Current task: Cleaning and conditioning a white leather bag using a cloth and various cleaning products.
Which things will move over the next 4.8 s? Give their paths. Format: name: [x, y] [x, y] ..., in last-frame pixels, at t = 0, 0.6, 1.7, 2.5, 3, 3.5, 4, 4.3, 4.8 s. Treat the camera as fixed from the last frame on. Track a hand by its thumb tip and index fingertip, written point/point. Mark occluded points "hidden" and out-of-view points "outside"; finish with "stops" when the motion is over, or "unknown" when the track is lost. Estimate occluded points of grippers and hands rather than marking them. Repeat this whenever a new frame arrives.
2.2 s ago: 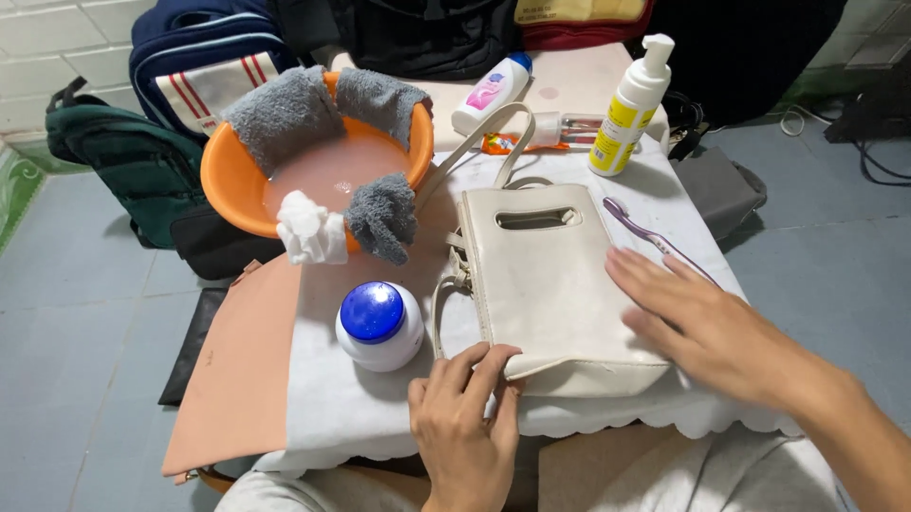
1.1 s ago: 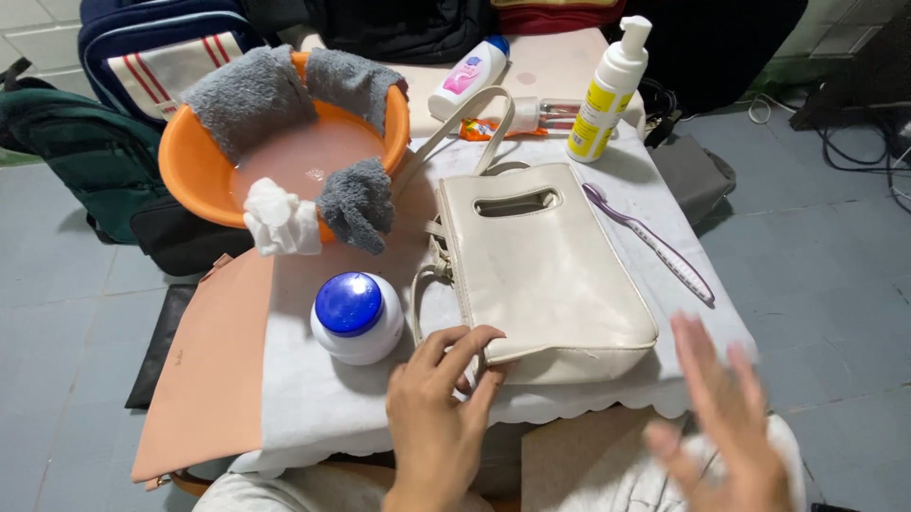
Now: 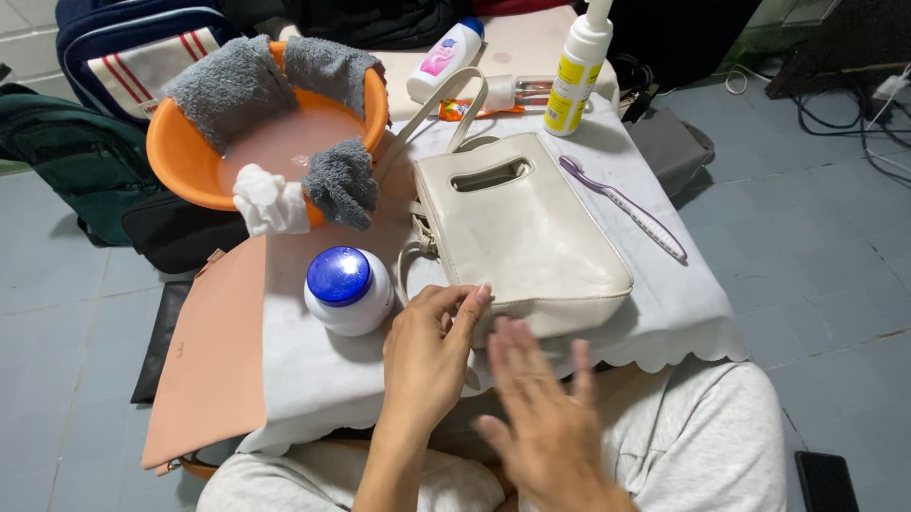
white leather handbag: [518, 236] [517, 239] [493, 219] [513, 203] [544, 152] [551, 155] [537, 142] [545, 159] [539, 141]
left hand: [485, 294]/[482, 304] [481, 295]/[476, 301] [504, 316]/[483, 290] [557, 312]/[559, 234] [604, 288]/[620, 204] [614, 279]/[620, 218] [594, 263]/[610, 223] [597, 268]/[613, 231] [604, 280]/[634, 199]
right hand: [476, 411]/[498, 341] [502, 397]/[491, 347] [506, 381]/[537, 307] [582, 281]/[580, 244] [671, 283]/[652, 211] [566, 163]/[546, 123] [573, 210]/[546, 184] [506, 103]/[517, 71] [597, 185]/[530, 174]

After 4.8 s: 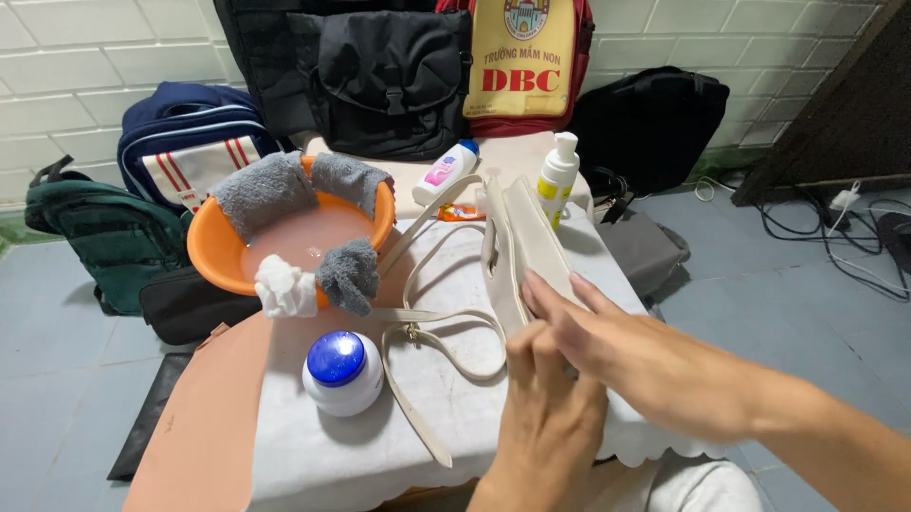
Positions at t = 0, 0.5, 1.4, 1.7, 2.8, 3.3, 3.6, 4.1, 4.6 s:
white leather handbag: [530, 267] [530, 292] [548, 281] [530, 285] [545, 285] [555, 292] [535, 280] [521, 290] [477, 324]
left hand: [587, 388]/[606, 322] [602, 389]/[615, 368] [602, 394]/[556, 280] [603, 388]/[531, 300] [596, 377]/[556, 318] [586, 394]/[581, 344] [584, 379]/[571, 339] [572, 370]/[510, 335] [460, 372]/[433, 368]
right hand: [569, 319]/[522, 292] [490, 232]/[491, 202] [587, 393]/[578, 387] [567, 421]/[550, 348] [562, 426]/[562, 338] [494, 235]/[527, 193] [541, 293]/[529, 251] [621, 355]/[588, 299] [546, 443]/[504, 362]

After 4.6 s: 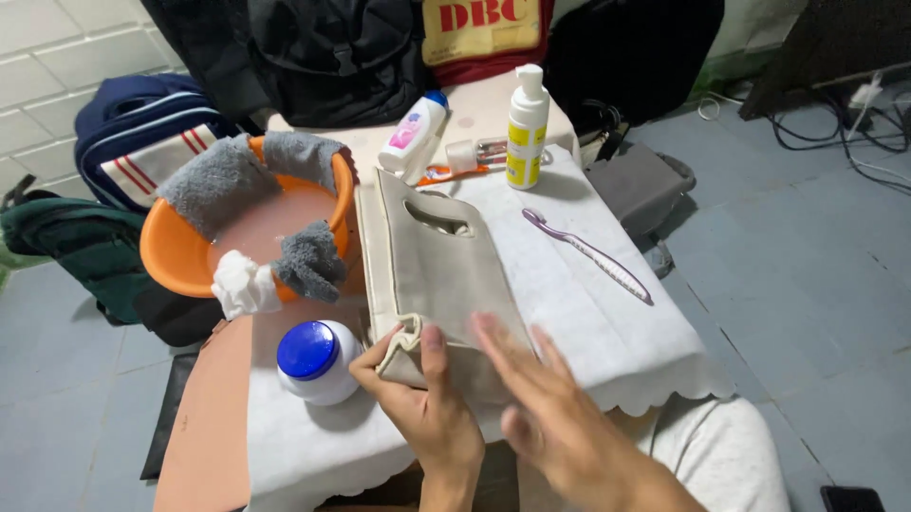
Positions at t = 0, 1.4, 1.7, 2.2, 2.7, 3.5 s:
white leather handbag: [438, 282] [450, 301] [454, 308] [457, 304] [485, 257] [435, 188]
left hand: [424, 336]/[400, 334] [427, 360]/[406, 374] [423, 357]/[403, 374] [415, 350]/[412, 371] [496, 368]/[387, 251] [451, 218]/[408, 159]
right hand: [503, 405]/[468, 319] [486, 349]/[426, 348] [490, 290]/[474, 255] [520, 430]/[506, 355] [593, 271]/[537, 218] [497, 214]/[434, 159]

